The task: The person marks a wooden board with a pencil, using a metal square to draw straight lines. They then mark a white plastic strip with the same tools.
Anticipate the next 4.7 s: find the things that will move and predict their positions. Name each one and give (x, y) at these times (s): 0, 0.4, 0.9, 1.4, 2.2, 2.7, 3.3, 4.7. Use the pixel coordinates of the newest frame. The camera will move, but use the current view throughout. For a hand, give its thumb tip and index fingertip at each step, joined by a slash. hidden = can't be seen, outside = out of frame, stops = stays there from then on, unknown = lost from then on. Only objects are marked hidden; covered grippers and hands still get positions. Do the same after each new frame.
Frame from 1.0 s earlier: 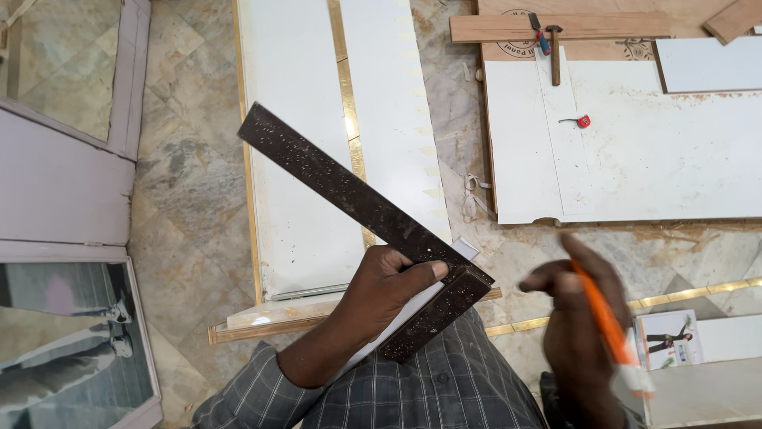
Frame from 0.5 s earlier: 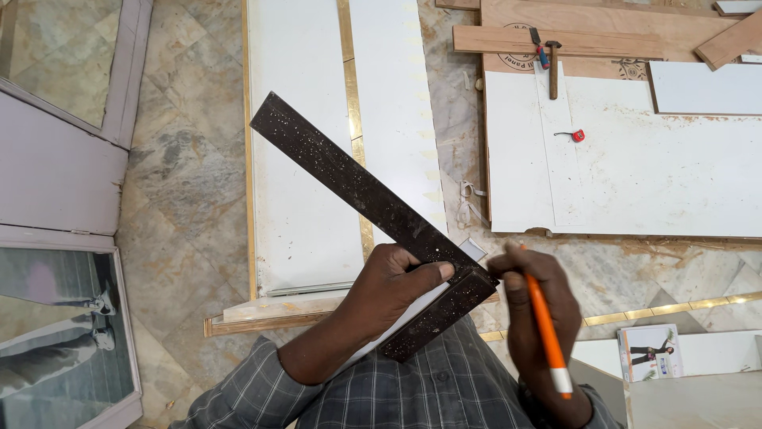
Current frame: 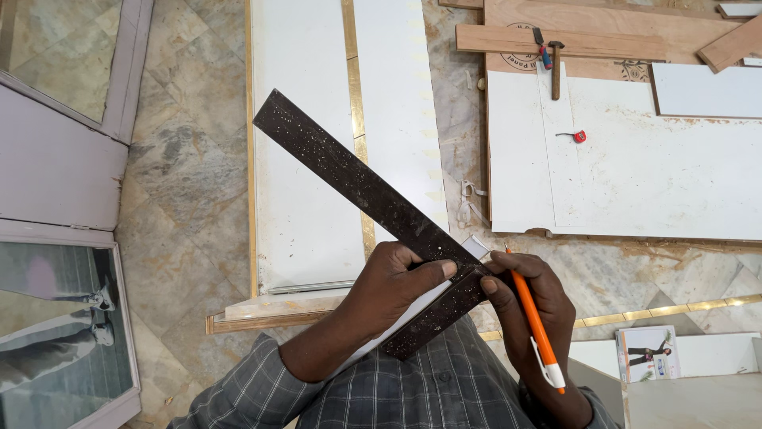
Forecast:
orange and white pencil: (535, 322) (531, 324) (532, 325) (570, 339) (553, 304) (555, 305) (546, 296) (544, 289)
right hand: (488, 284)/(494, 262) (486, 283)/(494, 262) (484, 282)/(493, 262) (518, 279)/(518, 250) (484, 270)/(489, 259) (485, 269)/(490, 260) (481, 269)/(489, 259) (479, 268)/(483, 255)

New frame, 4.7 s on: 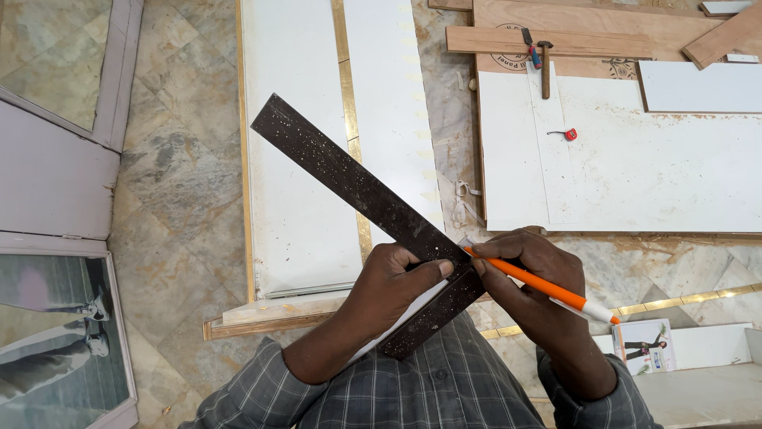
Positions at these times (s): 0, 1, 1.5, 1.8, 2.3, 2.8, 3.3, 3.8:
dark metal try square: (387, 212) (387, 212) (386, 212) (387, 214) (386, 211) (384, 210) (343, 136) (446, 97)
orange and white pencil: (542, 285) (533, 291) (540, 293) (542, 292) (539, 291) (533, 287) (498, 258) (485, 168)
white plastic strip: (399, 318) (399, 318) (399, 319) (398, 319) (399, 316) (396, 317) (367, 308) (301, 268)
left hand: (445, 265)/(455, 272) (446, 266)/(452, 276) (445, 265)/(453, 273) (445, 267)/(452, 275) (444, 263)/(453, 273) (443, 262)/(453, 269) (428, 198)/(427, 217) (298, 171)/(298, 165)
right hand: (477, 266)/(481, 253) (476, 268)/(483, 258) (478, 269)/(483, 260) (477, 269)/(483, 260) (477, 266)/(481, 257) (480, 264)/(481, 254) (450, 233)/(438, 220) (464, 153)/(462, 160)

